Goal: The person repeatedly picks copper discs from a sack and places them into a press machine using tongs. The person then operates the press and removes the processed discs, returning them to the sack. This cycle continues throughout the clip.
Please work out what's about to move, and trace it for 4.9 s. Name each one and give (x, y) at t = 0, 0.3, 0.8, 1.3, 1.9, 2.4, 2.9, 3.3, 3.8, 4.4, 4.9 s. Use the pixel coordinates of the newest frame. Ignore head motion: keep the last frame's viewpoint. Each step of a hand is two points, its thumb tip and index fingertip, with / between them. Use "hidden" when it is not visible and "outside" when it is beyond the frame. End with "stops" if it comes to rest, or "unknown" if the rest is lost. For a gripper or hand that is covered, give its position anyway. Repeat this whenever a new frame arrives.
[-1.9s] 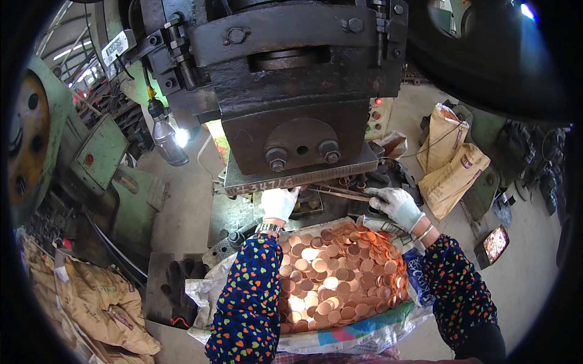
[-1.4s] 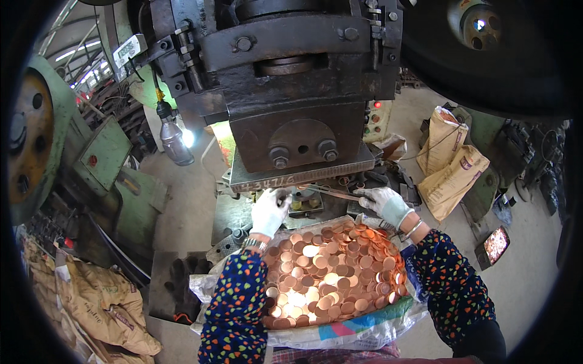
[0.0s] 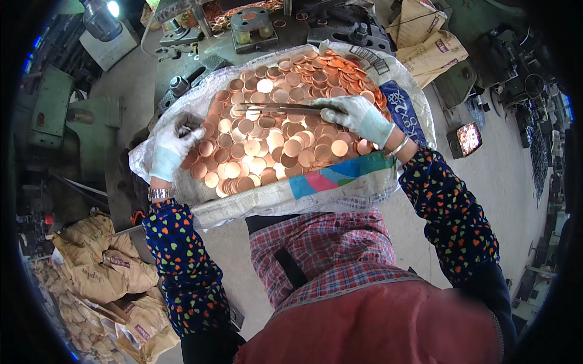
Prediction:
metal tongs: (287, 109) (289, 107) (326, 55) (297, 14) (299, 24) (286, 42) (295, 115) (299, 126) (300, 125) (327, 27) (314, 3)
copper disc: hidden (207, 122) (211, 118) (220, 47) (246, 27) (249, 17) (249, 17) (249, 17) (249, 17) (249, 17) hidden
copper disc: hidden hidden hidden hidden hidden hidden hidden hidden hidden (203, 83) (236, 25)
left hand: (203, 130)/(199, 124) (196, 125)/(194, 116) (204, 123)/(204, 119) (216, 52)/(214, 50) (247, 27)/(238, 30) (232, 78)/(230, 70) (208, 165)/(202, 148) (205, 158)/(198, 148) (195, 151)/(189, 140) (197, 95)/(197, 91) (231, 32)/(226, 33)
right hand: (323, 115)/(315, 102) (323, 115)/(318, 102) (362, 66)/(354, 54) (322, 17)/(319, 8) (333, 32)/(329, 25) (328, 52)/(320, 39) (344, 123)/(332, 111) (346, 135)/(335, 125) (347, 134)/(337, 122) (363, 36)/(357, 30) (330, 6)/outside

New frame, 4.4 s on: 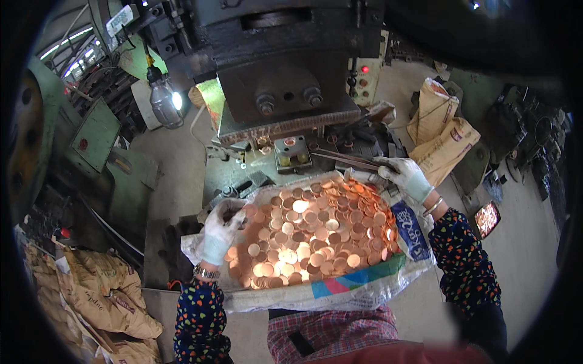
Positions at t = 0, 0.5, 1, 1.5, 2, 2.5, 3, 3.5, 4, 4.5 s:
metal tongs: (352, 160) (342, 134) (332, 150) (321, 163) (322, 237) (321, 238) (340, 216) (334, 146) (335, 145) (327, 153)
copper disc: (250, 210) (277, 153) (286, 147) (288, 144) (288, 144) (288, 144) (288, 144) (288, 144) hidden hidden
copper disc: hidden hidden hidden hidden hidden hidden hidden (257, 201) (284, 150) (287, 148)
left hand: (242, 212)/(241, 207) (272, 154)/(268, 153) (287, 147)/(278, 146) (281, 195)/(277, 186) (260, 241)/(259, 228) (255, 249)/(249, 236) (254, 233)/(246, 226) (253, 200)/(250, 194) (278, 150)/(265, 153) (287, 150)/(279, 149)
right hand: (381, 170)/(377, 161) (355, 139)/(353, 128) (362, 160)/(359, 150) (350, 170)/(346, 160) (353, 242)/(346, 233) (353, 244)/(348, 236) (372, 237)/(361, 224) (355, 154)/(351, 144) (357, 153)/(354, 143) (352, 162)/(349, 152)

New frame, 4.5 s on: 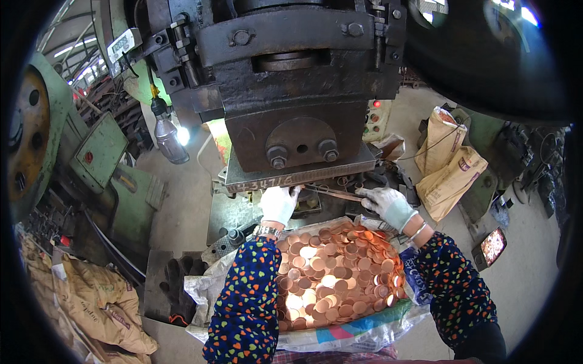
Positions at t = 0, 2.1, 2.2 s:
left hand: (297, 188)/(290, 187) (276, 247)/(274, 242) (279, 241)/(276, 235)

